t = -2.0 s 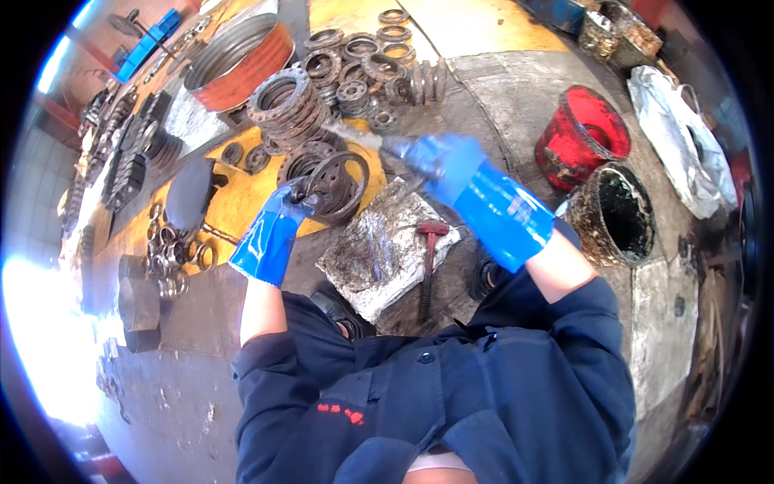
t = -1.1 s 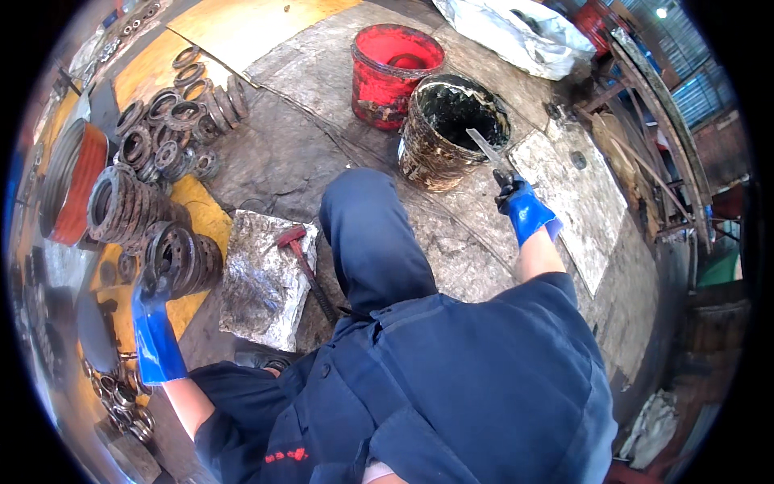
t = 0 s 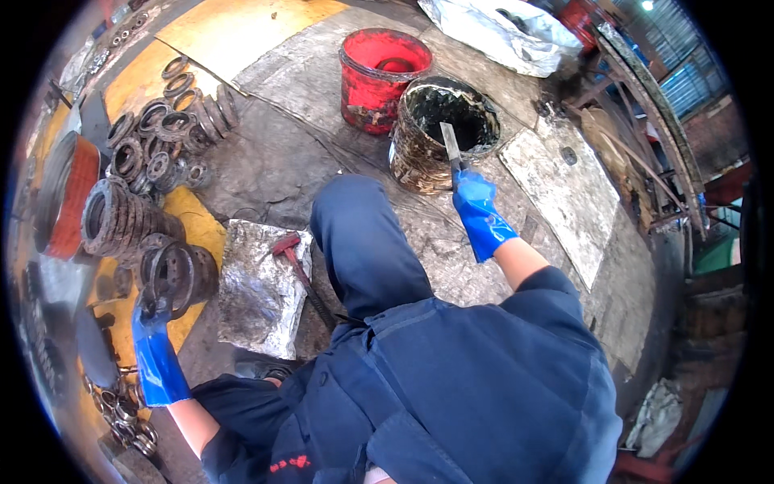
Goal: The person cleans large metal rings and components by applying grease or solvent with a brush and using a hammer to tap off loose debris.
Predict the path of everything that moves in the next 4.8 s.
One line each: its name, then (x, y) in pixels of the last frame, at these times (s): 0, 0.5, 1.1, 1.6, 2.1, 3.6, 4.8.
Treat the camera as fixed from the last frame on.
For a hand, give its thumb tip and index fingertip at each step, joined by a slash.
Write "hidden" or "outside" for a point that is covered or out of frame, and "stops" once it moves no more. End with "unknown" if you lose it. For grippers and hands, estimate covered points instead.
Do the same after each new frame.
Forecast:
flat steel scraper knife: (452, 148) (471, 149) (185, 216) (333, 30) (325, 25) (300, 275) (284, 267)
thin dark seal ring: (169, 281) (175, 260) (174, 243) (310, 35) hidden hidden hidden
left hand: (164, 294)/(161, 283) (159, 295)/(153, 275) (169, 273)/(164, 258) (158, 280)/(162, 269) (142, 289)/(148, 275) (158, 277)/(154, 273) (188, 273)/(176, 271)
right hand: (462, 180)/(460, 168) (481, 175)/(481, 160) (228, 194)/(221, 211) (365, 30)/(352, 34) (361, 20)/(354, 29) (266, 254)/(274, 250) (284, 133)/(290, 136)

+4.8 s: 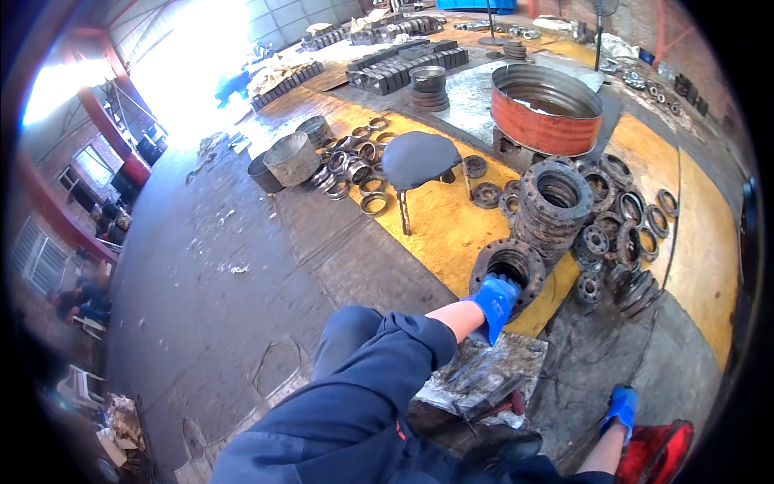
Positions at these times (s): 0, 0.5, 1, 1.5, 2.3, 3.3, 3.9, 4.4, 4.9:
rusty flanged bearing housing: (645, 302) (645, 302) (645, 302) (655, 312) (614, 339) (576, 361) (523, 377) (501, 363) (473, 373)
left hand: (508, 309)/(511, 294) (508, 319)/(512, 303) (500, 316)/(504, 304) (496, 315)/(496, 305) (511, 317)/(512, 304) (520, 319)/(524, 302) (519, 317)/(524, 297) (518, 319)/(530, 287) (483, 387)/(485, 360)
right hand: (620, 385)/(616, 391) (624, 356)/(624, 367) (649, 315)/(649, 327) (653, 306)/(651, 317) (636, 319)/(643, 330) (589, 349)/(590, 356) (552, 367)/(549, 366) (487, 363)/(503, 377) (447, 387)/(459, 388)

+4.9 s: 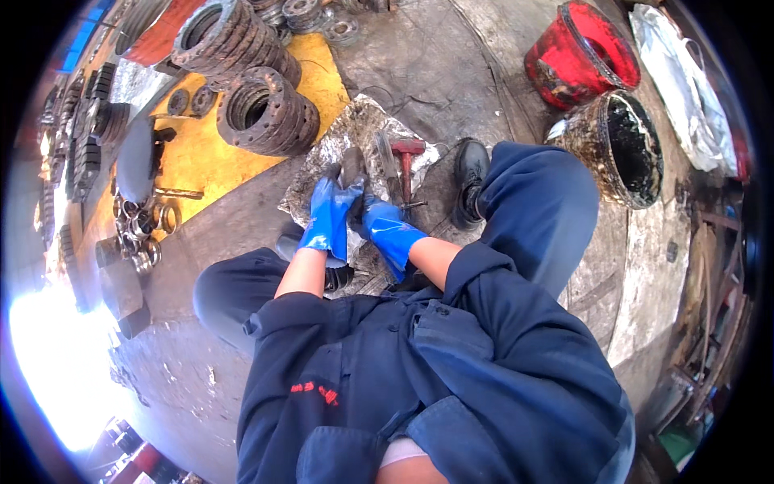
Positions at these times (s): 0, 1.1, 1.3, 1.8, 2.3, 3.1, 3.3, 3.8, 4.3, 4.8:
red-headed hammer: (406, 171) (406, 171) (406, 171) (414, 165) (395, 153) (371, 180) (386, 158) (386, 168) (373, 172) (382, 172)
flat steel scraper knife: (386, 160) (386, 95) (390, 90) stops
thin steel punch: (409, 206) (387, 131) (369, 117) stops
rusty flanged bearing housing: (354, 184) (339, 192) stops
left hand: (361, 181)/(336, 168) (326, 181)/(320, 174) (329, 182)/(323, 175) (331, 183)/(325, 174) (326, 182)/(320, 173) (320, 188)/(314, 178) (320, 186)/(315, 176) stops
right hand: (352, 218)/(360, 205) (402, 123)/(398, 128) (404, 177)/(417, 173) (411, 183)/(419, 182) (385, 172)/(394, 186) (372, 201)/(382, 206) (376, 180)/(383, 190) (377, 191)/(385, 203) (361, 196)/(370, 204) (377, 197)/(386, 203)

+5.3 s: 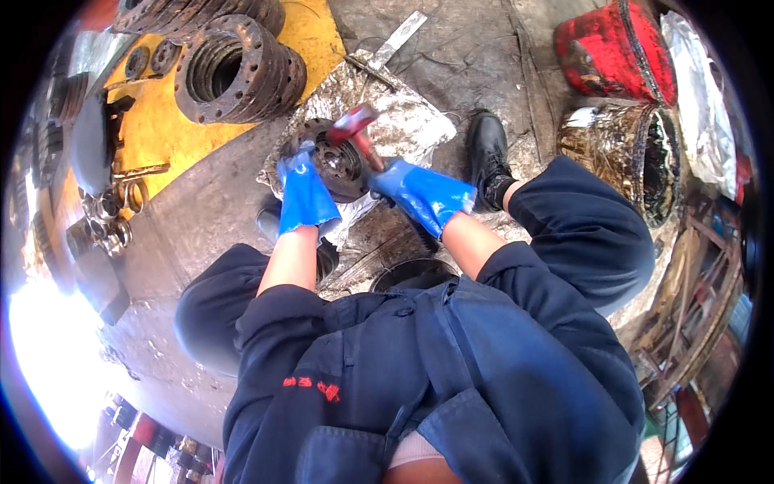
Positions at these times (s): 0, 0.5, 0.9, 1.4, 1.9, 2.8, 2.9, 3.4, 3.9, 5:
red-headed hammer: (366, 149) (379, 149) (394, 132) (429, 117) stops
rusty flanged bearing housing: (330, 160) (331, 159) (329, 157) (328, 159) (339, 140) (343, 128) (342, 129) (339, 128) (343, 143) (342, 133)
round steel inner hub: (335, 159) (336, 159) (337, 161) (337, 161) (315, 179) (237, 80) outside outside hidden hidden
left hand: (309, 148)/(302, 133) (311, 147)/(305, 133) (313, 145)/(306, 129) (313, 142)/(308, 126) (315, 164)/(301, 151) (249, 107)/(229, 64) (197, 3)/outside unknown
right hand: (365, 178)/(373, 185) (377, 184)/(389, 190) (385, 155)/(390, 163) (375, 160)/(385, 127) (341, 183)/(346, 158) (343, 168)/(352, 147) (340, 170)/(349, 150) (338, 164)/(350, 151) (343, 188)/(357, 164) (340, 127)/(338, 128)

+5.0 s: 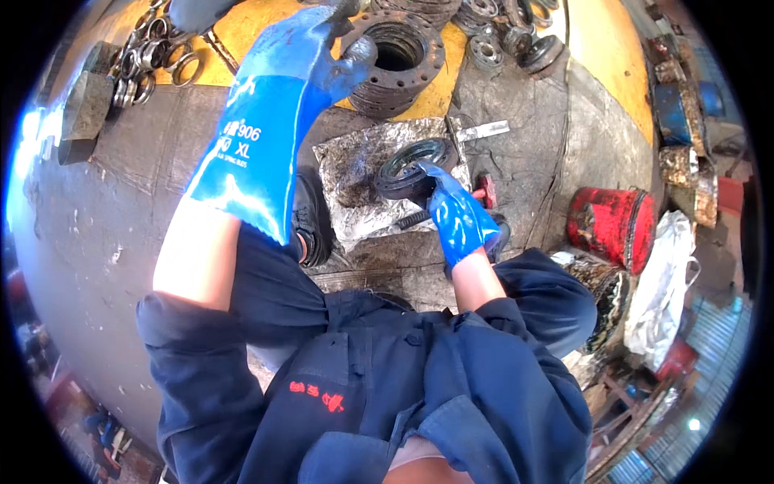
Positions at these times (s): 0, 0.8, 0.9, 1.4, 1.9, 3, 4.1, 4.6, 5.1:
red-headed hammer: (480, 197) (480, 197) (480, 197) (480, 197) (480, 197) (479, 202) (485, 182) (453, 183) (466, 181)
thin steel punch: (455, 140) (455, 140) (450, 140) (449, 136) (425, 169) (397, 136) (411, 128) (410, 135) (409, 142)
rusty flanged bearing housing: (416, 167) (401, 129) stops
left hand: (366, 45)/(354, 3) (355, 76)/(361, 50) (355, 78)/(363, 53) (361, 95)/(366, 71) (422, 194)/(426, 157) (375, 153)/(371, 143) (386, 146)/(395, 133) (395, 159)/(399, 150) (394, 169)/(403, 159)
right hand: (420, 162)/(414, 161) (447, 161)/(457, 159) (454, 165)/(462, 163) (461, 155)/(461, 153) (466, 180)/(461, 171) (460, 199)/(456, 199) (459, 192)/(450, 194) (431, 207)/(429, 211) (433, 199)/(432, 202)

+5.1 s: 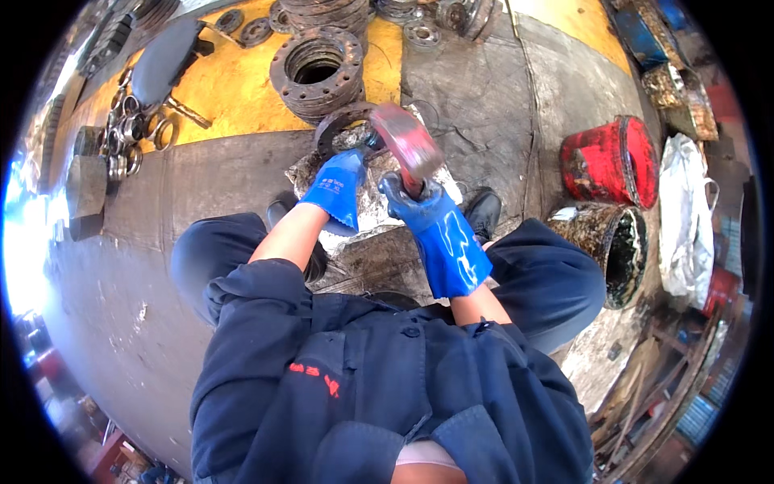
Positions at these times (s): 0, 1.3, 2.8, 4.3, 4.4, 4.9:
red-headed hammer: (409, 157) (445, 174) stops
flat steel scraper knife: hidden hidden (373, 176) (360, 178) (350, 171) (368, 163)
thin steel punch: (364, 142) (384, 189) hidden (393, 216) (386, 212) (408, 183)
rusty flanged bearing housing: (348, 131) (348, 131) (330, 163) (337, 182) stops
left hand: (356, 170)/(363, 159) (376, 190)/(379, 178) (304, 150)/(308, 149) (318, 159)/(318, 156) stops
right hand: (385, 184)/(387, 189) (394, 199)/(393, 194) (383, 192)/(387, 180) (392, 198)/(386, 188) (386, 193)/(379, 180) (410, 180)/(396, 170)

